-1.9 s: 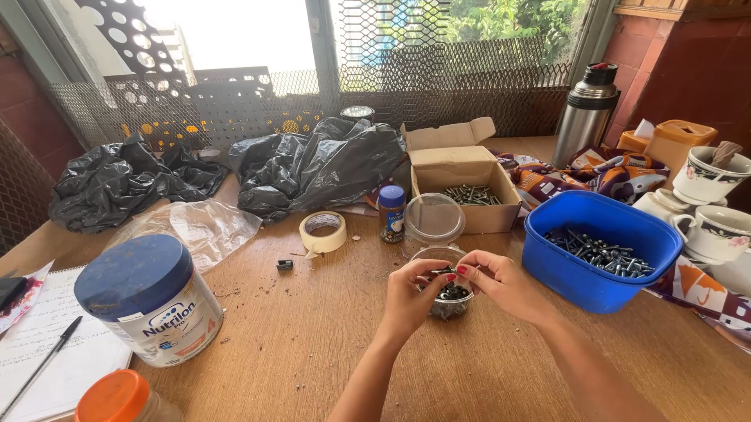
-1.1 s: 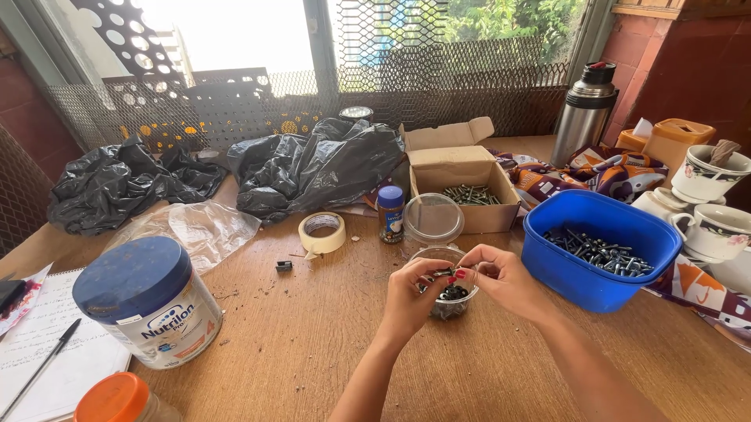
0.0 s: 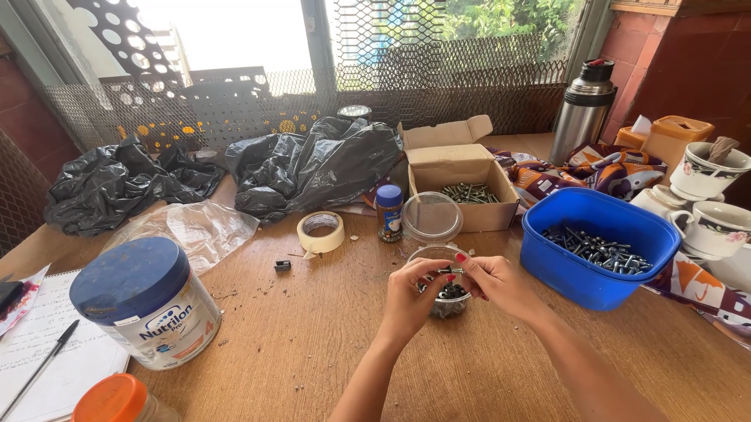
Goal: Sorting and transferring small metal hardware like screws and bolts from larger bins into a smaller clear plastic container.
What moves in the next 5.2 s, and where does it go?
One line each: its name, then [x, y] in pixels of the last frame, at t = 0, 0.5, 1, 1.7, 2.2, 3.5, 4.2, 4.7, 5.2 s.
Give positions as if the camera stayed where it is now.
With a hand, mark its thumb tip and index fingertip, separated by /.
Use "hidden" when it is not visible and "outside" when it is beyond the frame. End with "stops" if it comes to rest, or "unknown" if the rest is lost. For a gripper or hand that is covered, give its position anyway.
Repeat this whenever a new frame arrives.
right hand: [458, 256]/[463, 292] [457, 276]/[457, 261] [460, 257]/[463, 286] [458, 254]/[463, 288] [458, 274]/[460, 264] [454, 263]/[453, 275] [461, 255]/[461, 280] [466, 254]/[462, 274] [461, 276]/[462, 259]

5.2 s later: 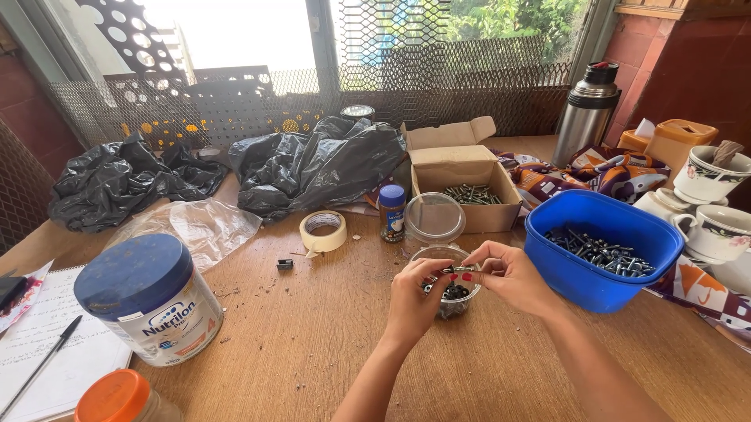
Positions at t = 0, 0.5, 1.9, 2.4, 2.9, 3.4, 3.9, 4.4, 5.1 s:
metal bolt: [462, 270] [460, 266] [458, 263] [456, 260] [482, 240] hidden hidden hidden hidden
right hand: [463, 277]/[464, 260] [466, 252]/[468, 281] [462, 260]/[459, 273] [465, 262]/[466, 257] [491, 240]/[494, 235] [482, 177]/[491, 179] [570, 237]/[578, 236] [573, 255]/[568, 250] [478, 248]/[465, 239]

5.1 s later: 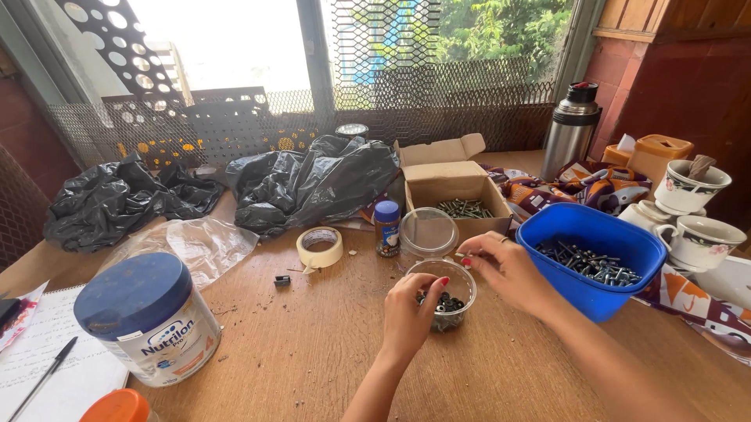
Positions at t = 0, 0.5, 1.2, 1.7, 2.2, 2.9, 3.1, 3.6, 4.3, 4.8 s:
metal bolt: [467, 256] [454, 284] [455, 286] [451, 280] [450, 280] [451, 279] [452, 279] [453, 282] [457, 287] [456, 279]
right hand: [471, 261]/[458, 252] [450, 292]/[448, 266] [464, 272]/[455, 265] [454, 281]/[449, 283] [452, 292]/[453, 267] [452, 291]/[453, 277] [454, 289]/[456, 275] [458, 270]/[454, 289] [458, 270]/[465, 309] [454, 287]/[455, 278]

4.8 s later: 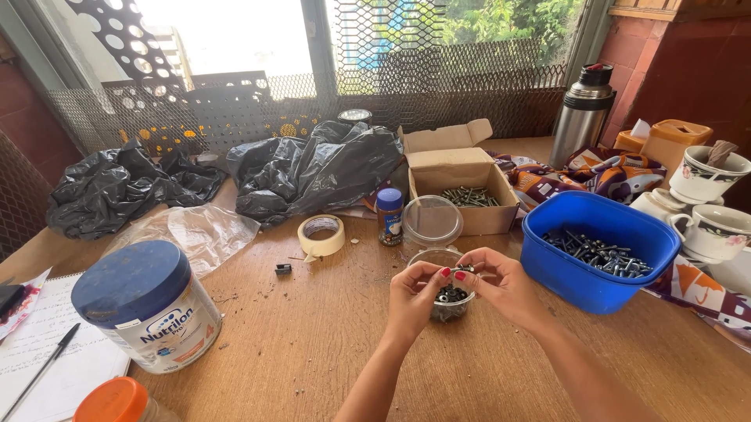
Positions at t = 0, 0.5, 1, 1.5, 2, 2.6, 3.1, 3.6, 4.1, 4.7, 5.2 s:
left hand: [449, 271]/[451, 273] [449, 268]/[450, 271] [457, 275]/[457, 277] [449, 271]/[450, 273] [458, 275]/[458, 277] [459, 281]/[455, 268] [455, 278]/[451, 267] [459, 282]/[454, 268] [457, 280]/[451, 266] [458, 283]/[453, 265] [459, 286]/[459, 268]
right hand: [458, 277]/[459, 268] [458, 274]/[457, 265] [462, 264]/[458, 284] [458, 281]/[459, 269] [463, 259]/[465, 298] [469, 258]/[467, 289] [459, 274]/[459, 271] [463, 259]/[467, 293] [465, 277]/[459, 268] [460, 262]/[457, 283] [464, 253]/[464, 291]

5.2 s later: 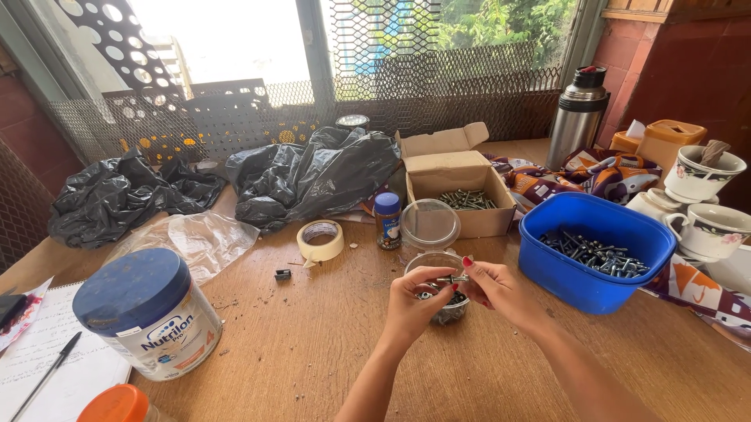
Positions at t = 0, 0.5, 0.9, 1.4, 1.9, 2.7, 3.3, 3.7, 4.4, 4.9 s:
right hand: [462, 256]/[462, 293] [462, 281]/[460, 272] [461, 258]/[453, 277] [459, 263]/[453, 284] [464, 271]/[457, 286] [464, 281]/[457, 282] [465, 276]/[467, 293] [470, 268]/[467, 304] [469, 271]/[474, 307] [464, 285]/[467, 283]

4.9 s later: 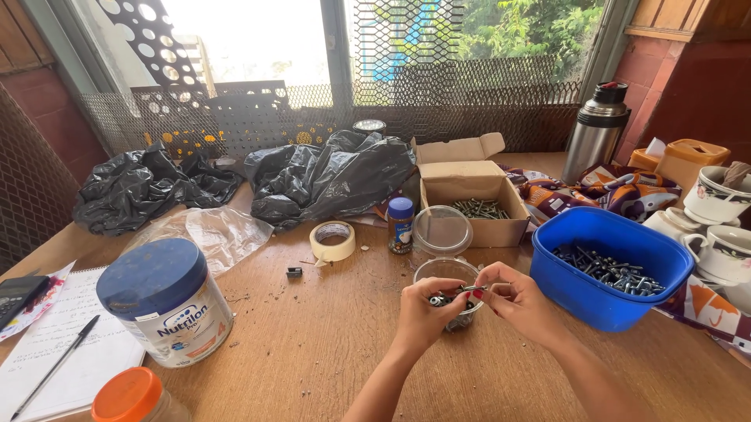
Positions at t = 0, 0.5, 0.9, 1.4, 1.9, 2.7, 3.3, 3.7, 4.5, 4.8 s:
metal bolt with nut: hidden hidden hidden hidden hidden hidden hidden hidden [517, 260] [465, 279]
handful of metal nuts: [439, 300] [439, 299] [439, 299] [439, 297] [436, 294] [451, 301] [454, 306] [455, 304] [454, 304] [438, 299]
right hand: [473, 292]/[477, 290] [474, 284]/[470, 300] [473, 291]/[472, 289] [474, 288]/[464, 288] [481, 286]/[480, 283] [486, 203]/[490, 200] [568, 239]/[570, 233] [567, 271]/[567, 253] [511, 249]/[512, 243] [472, 283]/[472, 267]

